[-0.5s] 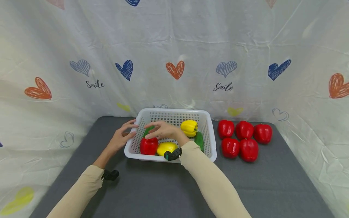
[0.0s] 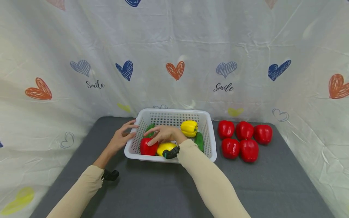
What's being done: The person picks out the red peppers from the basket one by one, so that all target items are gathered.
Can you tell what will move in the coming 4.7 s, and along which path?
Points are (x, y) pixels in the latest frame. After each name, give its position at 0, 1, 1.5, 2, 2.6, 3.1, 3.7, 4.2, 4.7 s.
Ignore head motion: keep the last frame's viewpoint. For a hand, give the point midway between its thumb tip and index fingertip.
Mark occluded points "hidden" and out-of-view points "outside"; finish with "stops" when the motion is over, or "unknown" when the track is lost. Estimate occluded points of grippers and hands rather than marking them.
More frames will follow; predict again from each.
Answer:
red bell pepper: (149, 146) (149, 128) (156, 121) (167, 118) (180, 119) (198, 121) (221, 125) (236, 130) (249, 132)
right hand: (145, 141) (147, 122) (153, 117) (167, 114) (180, 115) (198, 117) (223, 120) (238, 125) (252, 130)

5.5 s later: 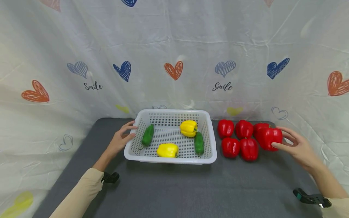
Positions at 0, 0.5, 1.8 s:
red bell pepper: (270, 139) (275, 147) (269, 152)
right hand: (274, 134) (279, 143) (271, 148)

